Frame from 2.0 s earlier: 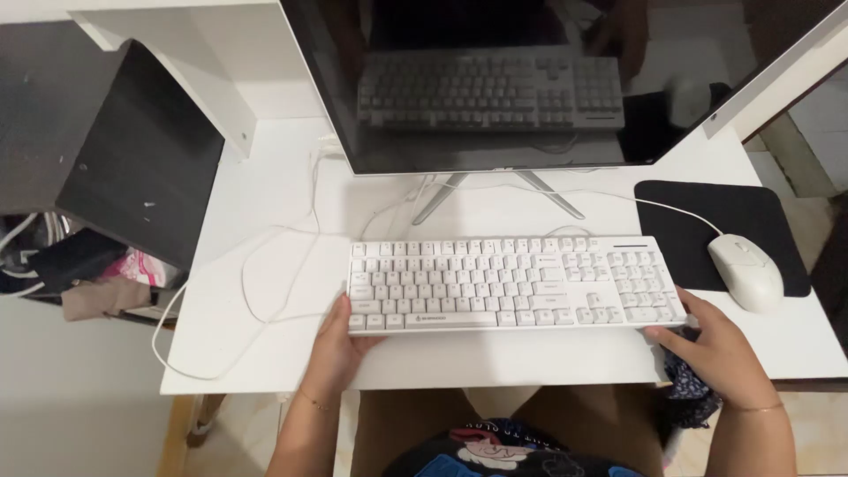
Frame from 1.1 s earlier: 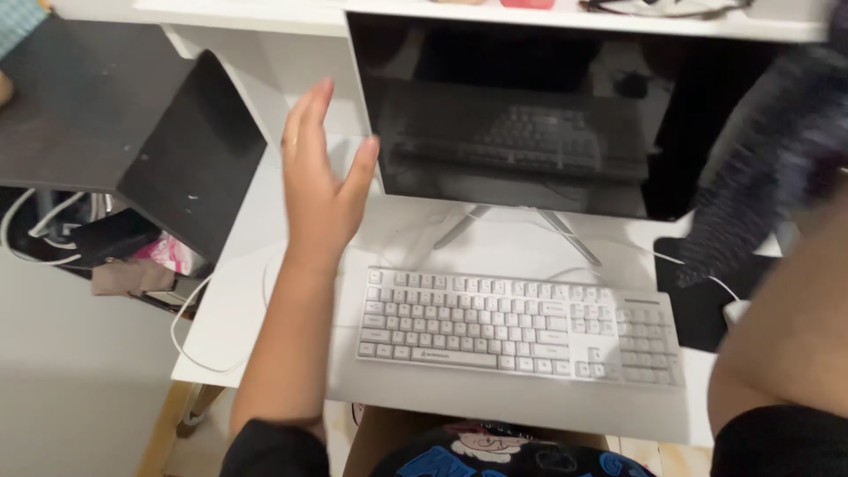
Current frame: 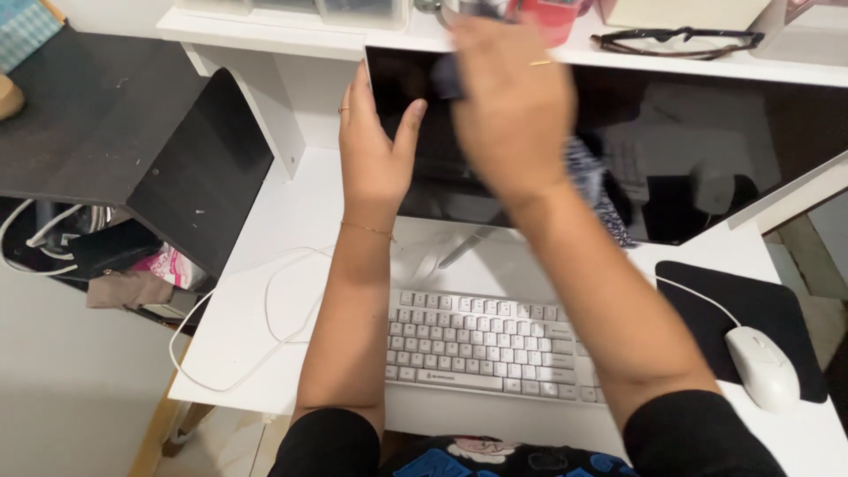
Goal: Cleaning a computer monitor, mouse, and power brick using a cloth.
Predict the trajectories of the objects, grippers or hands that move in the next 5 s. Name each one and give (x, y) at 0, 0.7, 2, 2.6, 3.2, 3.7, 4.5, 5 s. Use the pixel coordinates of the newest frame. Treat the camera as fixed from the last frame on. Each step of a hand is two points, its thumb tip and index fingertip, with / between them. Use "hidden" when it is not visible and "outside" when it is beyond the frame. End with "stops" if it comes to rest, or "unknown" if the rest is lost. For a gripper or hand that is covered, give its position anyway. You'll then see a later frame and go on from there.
dark patterned cloth: (583, 172) (630, 201) (517, 174) (511, 195) (623, 207) (802, 229) (633, 209) (651, 198)
left hand: (419, 106)/(368, 58) (427, 103)/(369, 56) (408, 46)/(403, 69) (471, 41)/(462, 16) (601, 73)/(596, 38) (594, 61)/(597, 34) (569, 69)/(588, 42) (493, 89)/(471, 35)
right hand: (473, 78)/(461, 23) (715, 95)/(710, 47) (561, 98)/(539, 41) (515, 67)/(487, 18) (721, 96)/(704, 56) (764, 107)/(755, 60) (720, 119)/(702, 69) (579, 144)/(619, 89)

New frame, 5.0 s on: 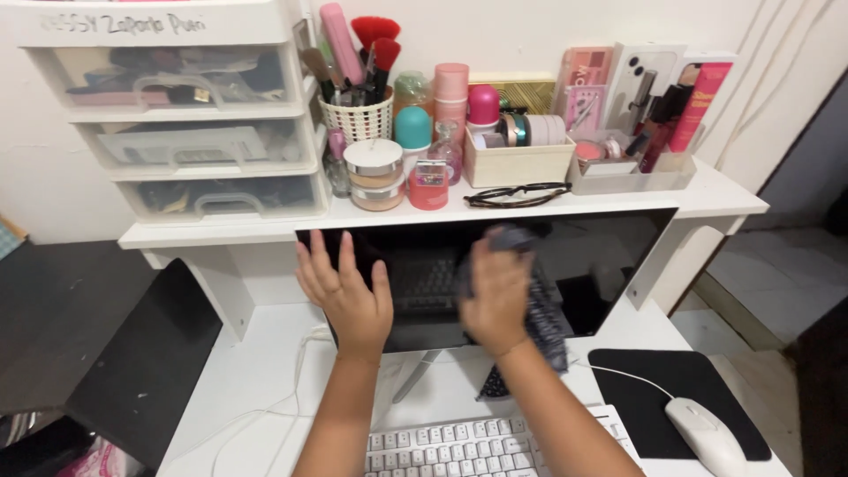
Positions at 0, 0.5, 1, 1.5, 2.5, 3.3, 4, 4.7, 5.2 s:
dark patterned cloth: (537, 311) (531, 352) (480, 337) (386, 363) (371, 375) (416, 363) (509, 357) (547, 342) (572, 340)
left hand: (388, 262)/(361, 231) (397, 287)/(367, 258) (377, 299)/(332, 276) (341, 317)/(305, 286) (317, 347)/(301, 283) (340, 336)/(300, 286) (518, 258)/(515, 207) (532, 264)/(540, 206) (572, 273)/(590, 207)
right hand: (472, 281)/(482, 240) (548, 276)/(601, 257) (477, 270)/(511, 240) (369, 295)/(349, 255) (338, 313)/(300, 286) (410, 296)/(407, 251) (510, 273)/(519, 229) (570, 266)/(586, 225) (618, 258)/(639, 215)

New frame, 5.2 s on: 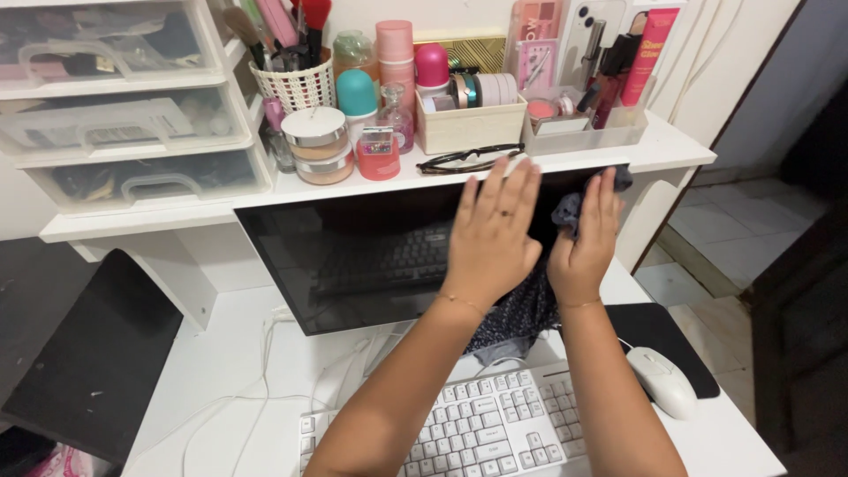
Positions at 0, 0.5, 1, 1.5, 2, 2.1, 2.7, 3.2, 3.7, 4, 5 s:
dark patterned cloth: (527, 302) (528, 300) (487, 324) (432, 348) (361, 347) (350, 337) (305, 343) (384, 310) (347, 324) (282, 361) (211, 454)
white-framed computer monitor: (435, 254) (435, 254) (435, 254) (435, 254) (435, 254) (435, 254) (435, 254) (442, 265) (401, 269) (346, 288) (334, 304)
left hand: (525, 235)/(540, 166) (498, 237)/(503, 166) (378, 255)/(355, 196) (316, 284)/(250, 251) (250, 302)/(238, 251) (232, 309)/(234, 250) (206, 321)/(235, 249) (274, 285)/(285, 280) (219, 326)/(233, 314) (142, 374)/(160, 360) (106, 411)/(120, 387)
right hand: (573, 220)/(591, 174) (566, 218)/(585, 172) (492, 244)/(501, 202) (399, 294)/(375, 262) (302, 288)/(289, 286) (287, 268)/(274, 263) (248, 265)/(248, 256) (391, 220)/(391, 210) (340, 214)/(330, 199) (259, 242)/(239, 228) (98, 368)/(50, 374)

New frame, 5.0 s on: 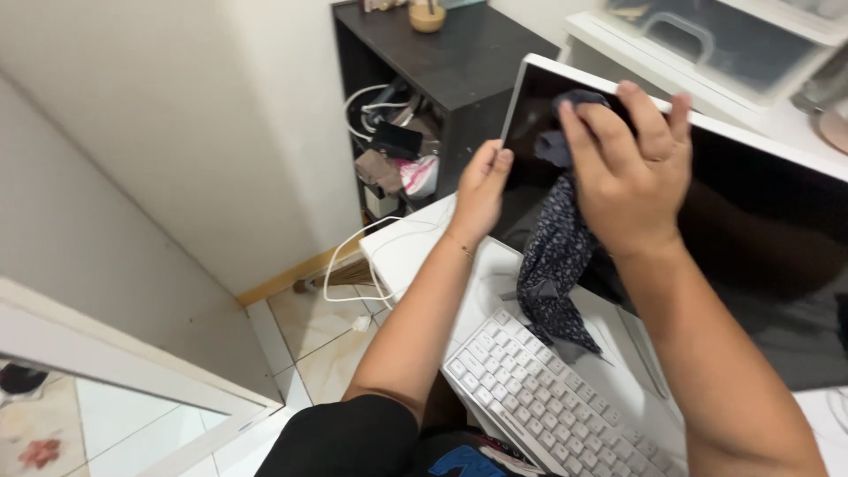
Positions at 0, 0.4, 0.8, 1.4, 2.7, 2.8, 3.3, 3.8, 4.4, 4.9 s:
dark patterned cloth: (556, 238) (565, 235) (588, 229) (615, 243) (651, 250) (652, 253) (747, 309) (779, 351) (776, 381) (737, 340)
white-framed computer monitor: (702, 245) (726, 237) (741, 245) (741, 245) (741, 245) (741, 245) (741, 245) (704, 229) (717, 246) (725, 233)
left hand: (506, 155)/(517, 149) (512, 151)/(527, 149) (572, 126)/(563, 68) (628, 134)/(661, 74) (678, 128)/(697, 80) (692, 137)/(714, 86) (640, 125)/(644, 74) (549, 115)/(517, 79) (535, 138)/(531, 138) (557, 141)/(555, 143)
right hand: (573, 122)/(561, 100) (564, 101)/(560, 93) (631, 100)/(631, 85) (664, 127)/(671, 110) (737, 149)/(758, 117) (746, 157)/(767, 121) outside outside outside outside

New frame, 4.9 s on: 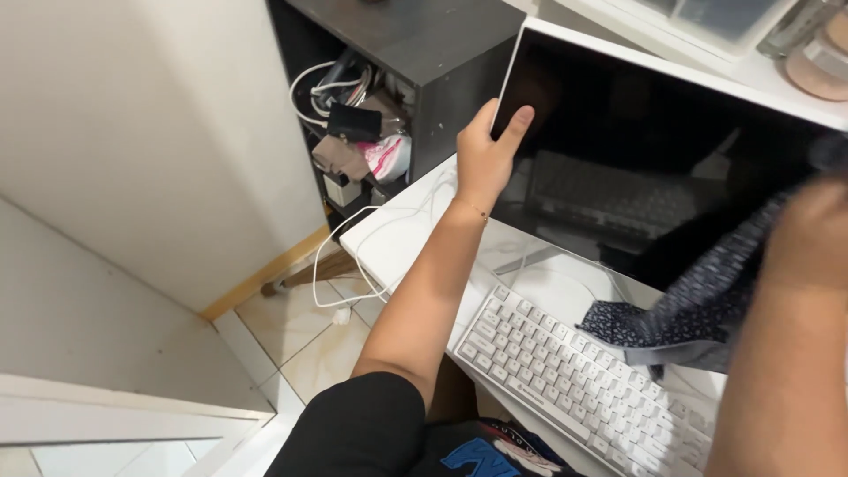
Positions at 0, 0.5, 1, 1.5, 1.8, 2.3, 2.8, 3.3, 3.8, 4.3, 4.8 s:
dark patterned cloth: (716, 285) (602, 215) (641, 215) (648, 219) (718, 236) (627, 235) (635, 216) (683, 231) (726, 312) (742, 335) (767, 388)
white-framed computer monitor: (696, 186) (696, 189) (696, 189) (696, 189) (696, 189) (696, 189) (696, 189) (696, 189) (708, 211) (719, 224) (768, 264)
left hand: (528, 113)/(522, 116) (634, 96)/(649, 32) (654, 109)/(677, 32) (657, 106)/(685, 28) (661, 109)/(686, 29) (672, 112)/(696, 34) (638, 122)/(666, 38) (588, 117)/(590, 45) (500, 123)/(494, 97) (515, 123)/(516, 109) (588, 142)/(588, 124)
right hand: (828, 156)/(836, 123) (701, 94)/(697, 68) (761, 102)/(766, 72) (780, 98)/(777, 78) outside (698, 120)/(716, 69) (695, 90)/(700, 47) (827, 136)/(847, 87) outside outside outside

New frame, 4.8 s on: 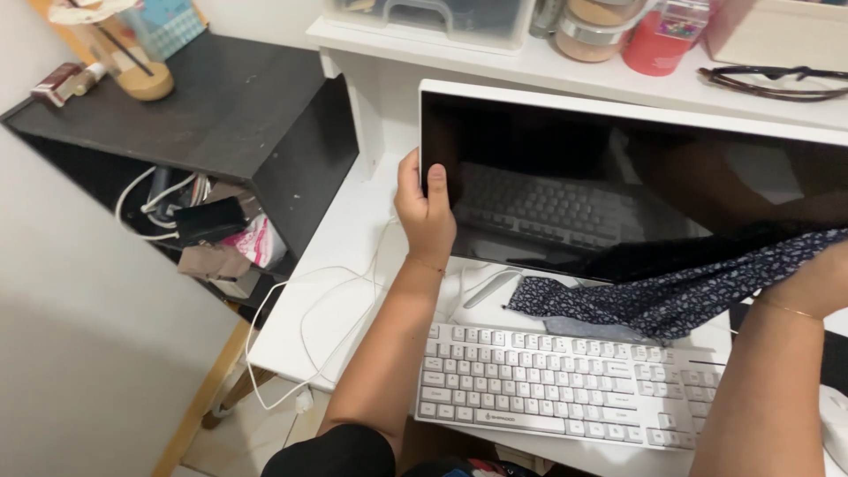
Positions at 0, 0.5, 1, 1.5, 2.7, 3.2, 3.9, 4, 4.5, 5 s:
dark patterned cloth: (689, 291) (732, 312) (713, 302) (641, 303) (532, 270) (531, 295) (740, 285) (729, 265) (784, 300) (753, 272)
white-framed computer monitor: (636, 199) (654, 208) (647, 200) (652, 207) stops
left hand: (437, 167)/(432, 148) (484, 180)/(477, 159) (474, 194)/(485, 186) (461, 196)/(478, 187) (452, 211)/(473, 208) (501, 182)/(500, 124) (587, 144)/(600, 95) (591, 144)/(602, 95) (627, 151)/(614, 91) (618, 148)/(610, 93)
right hand: outside/(822, 221) outside (794, 242)/(821, 236) (612, 251)/(600, 241) (486, 193)/(477, 182) (489, 223)/(479, 215) (844, 215)/outside (798, 209)/(835, 182) outside (832, 219)/outside

